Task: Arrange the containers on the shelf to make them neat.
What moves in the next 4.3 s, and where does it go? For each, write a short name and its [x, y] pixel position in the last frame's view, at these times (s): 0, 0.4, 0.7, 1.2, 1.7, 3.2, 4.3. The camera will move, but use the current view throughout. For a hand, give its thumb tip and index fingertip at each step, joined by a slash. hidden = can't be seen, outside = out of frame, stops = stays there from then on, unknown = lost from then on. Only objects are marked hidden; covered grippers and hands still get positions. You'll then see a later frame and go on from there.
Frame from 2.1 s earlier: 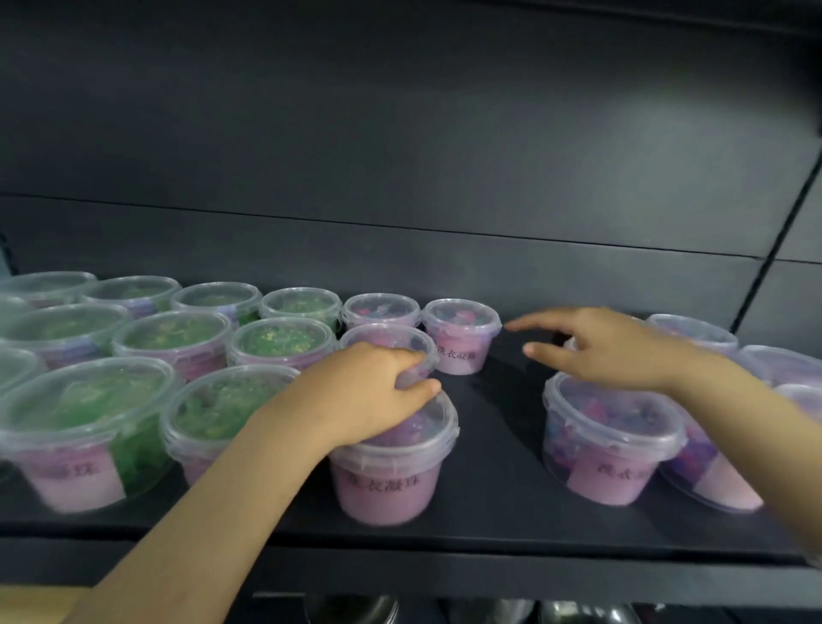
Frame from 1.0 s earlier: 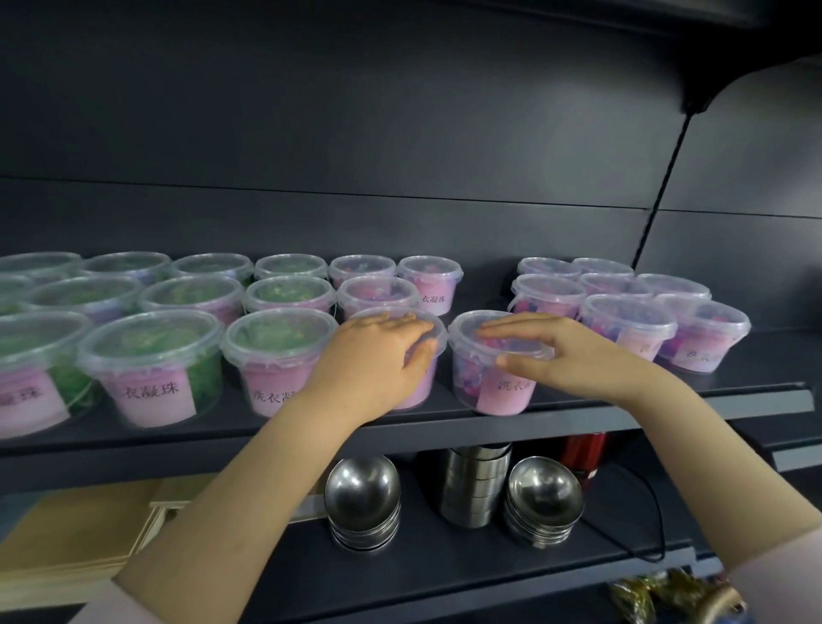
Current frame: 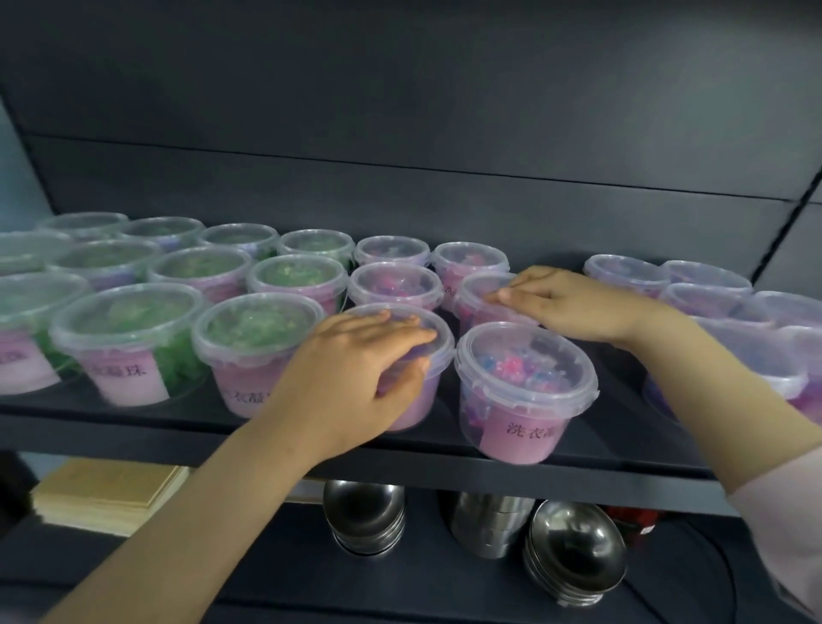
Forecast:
pink laundry pod tub: [524, 392] [524, 392] [524, 392] [513, 376] [509, 378] [517, 380] [517, 380]
pink laundry pod tub: [625, 277] [625, 277] [625, 277] [625, 277] [625, 277] [548, 280] [569, 278]
pink laundry pod tub: [732, 373] [732, 373] [732, 373] [732, 373] [732, 373] [732, 373] [694, 393]
left hand: [416, 362]/[430, 332] [419, 359]/[431, 331] [417, 359]/[430, 333] [416, 362]/[428, 335] [417, 358]/[432, 329] [547, 320]/[516, 288] [561, 373]/[550, 355]
right hand: [498, 293]/[489, 307] [488, 282]/[469, 295] [529, 327]/[501, 306] [535, 341]/[517, 328] [529, 368]/[523, 330] [547, 285]/[527, 262] [711, 390]/[675, 361]

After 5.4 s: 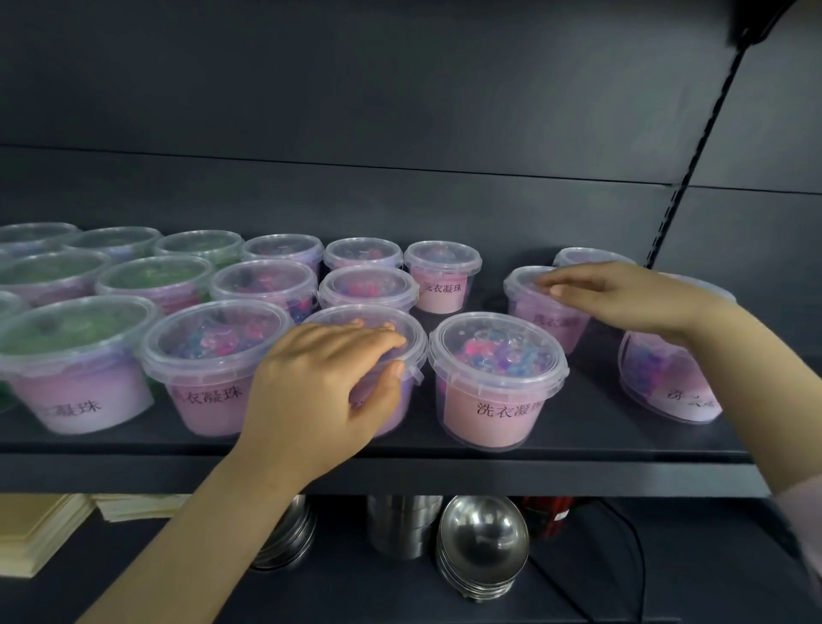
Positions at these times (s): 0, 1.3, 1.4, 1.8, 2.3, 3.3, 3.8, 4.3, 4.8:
pink laundry pod tub: [547, 309] [467, 293] stops
pink laundry pod tub: [595, 261] [595, 261] [595, 261] [595, 261] [595, 261] [539, 277] [519, 274] stops
left hand: [393, 358]/[395, 342] [390, 361]/[393, 345] [388, 362]/[391, 347] [385, 363]/[389, 352] [449, 312]/[456, 286] [491, 308]/[490, 283] [489, 309]/[487, 284] [499, 304]/[491, 287] [499, 367]/[487, 334]
right hand: [550, 292]/[530, 284] [521, 367]/[494, 335] [520, 397]/[493, 360] [508, 381]/[490, 355] [570, 313]/[552, 294] [540, 281]/[522, 263] [516, 280]/[498, 257] [642, 301]/[613, 284] [703, 349]/[680, 352]

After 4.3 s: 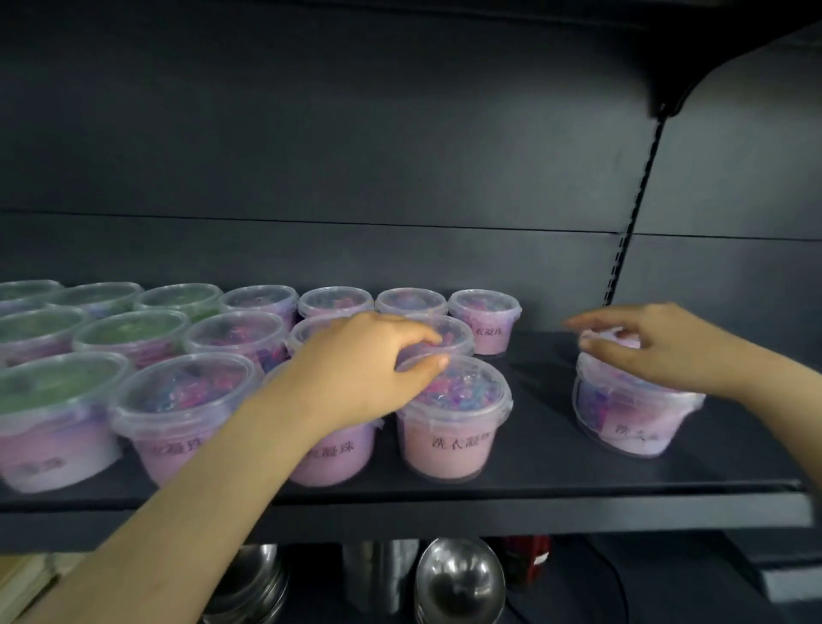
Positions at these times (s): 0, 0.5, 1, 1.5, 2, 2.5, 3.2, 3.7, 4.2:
pink laundry pod tub: [635, 401] [623, 406] [561, 427] [569, 421] [569, 421] [569, 421] [569, 421] [569, 421] [561, 414]
pink laundry pod tub: [616, 340] [616, 340] [616, 340] [616, 340] [595, 343] [550, 335] [519, 345] stops
left hand: [444, 353]/[442, 335] [444, 412]/[440, 379] [445, 412]/[438, 382] [444, 414]/[440, 376] [447, 414]/[448, 365] [451, 414]/[453, 364] [447, 415]/[453, 368] [449, 411]/[453, 355] [443, 420]/[445, 376]
right hand: [579, 344]/[554, 329] [635, 387]/[617, 390] [571, 422]/[556, 412] [586, 362]/[569, 362] [601, 341]/[579, 335] [563, 334]/[547, 323] [519, 340]/[507, 335] [565, 376]/[537, 344] [602, 434]/[569, 384]

